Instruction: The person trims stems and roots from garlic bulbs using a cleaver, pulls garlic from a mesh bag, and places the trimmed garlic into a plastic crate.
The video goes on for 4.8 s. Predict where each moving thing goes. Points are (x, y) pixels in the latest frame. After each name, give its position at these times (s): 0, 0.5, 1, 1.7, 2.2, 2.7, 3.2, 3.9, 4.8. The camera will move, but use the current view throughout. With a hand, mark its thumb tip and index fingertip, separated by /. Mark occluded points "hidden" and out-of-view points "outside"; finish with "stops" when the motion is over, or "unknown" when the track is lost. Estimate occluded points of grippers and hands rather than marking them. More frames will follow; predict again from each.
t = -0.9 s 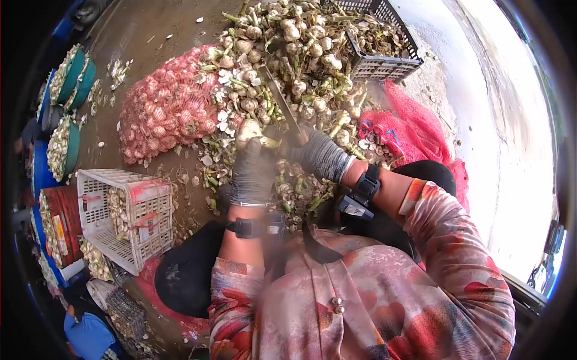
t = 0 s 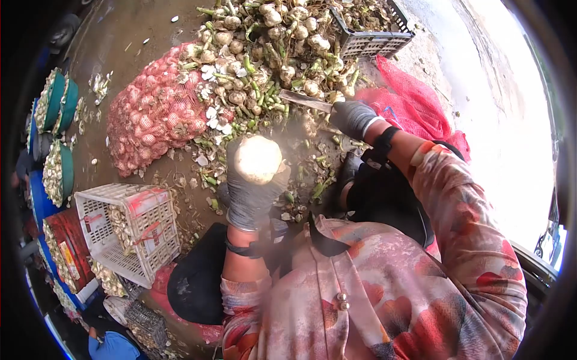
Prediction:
steel cleaver: (308, 102) (266, 177) (299, 103) (256, 103) (292, 108) (310, 33) (270, 143) (295, 99) (260, 166)
white garlic bulb: (258, 159) (258, 150) (267, 161) (261, 144) (195, 151) hidden hidden hidden hidden
garlic bulb with stem: hidden hidden hidden hidden hidden (308, 121) (274, 124) (258, 151) (256, 142)
left hand: (279, 157)/(257, 136) (274, 171)/(258, 148) (291, 173)/(266, 142) (263, 147)/(263, 119) (196, 161)/(191, 152) (310, 132)/(294, 117) (285, 141)/(274, 124) (284, 160)/(260, 136) (275, 160)/(259, 144)
right hand: (321, 118)/(325, 114) (316, 158)/(303, 149) (318, 115)/(322, 110) (281, 144)/(278, 124) (323, 120)/(328, 118) (324, 75)/(333, 76) (318, 142)/(314, 132) (316, 122)/(321, 118) (310, 158)/(302, 148)

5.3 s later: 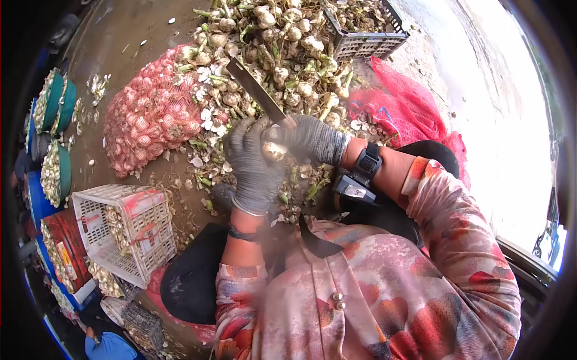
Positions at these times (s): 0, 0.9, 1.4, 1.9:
steel cleaver: (257, 91) (294, 51) (311, 31) (271, 109)
garlic bulb with stem: (274, 147) (100, 231) hidden hidden
left hand: (273, 143)/(250, 120) (103, 232)/(108, 216) (306, 124)/(305, 119) (271, 130)/(268, 115)
right hand: (267, 140)/(277, 141) (317, 92)/(326, 92) (326, 77)/(330, 76) (301, 127)/(307, 117)

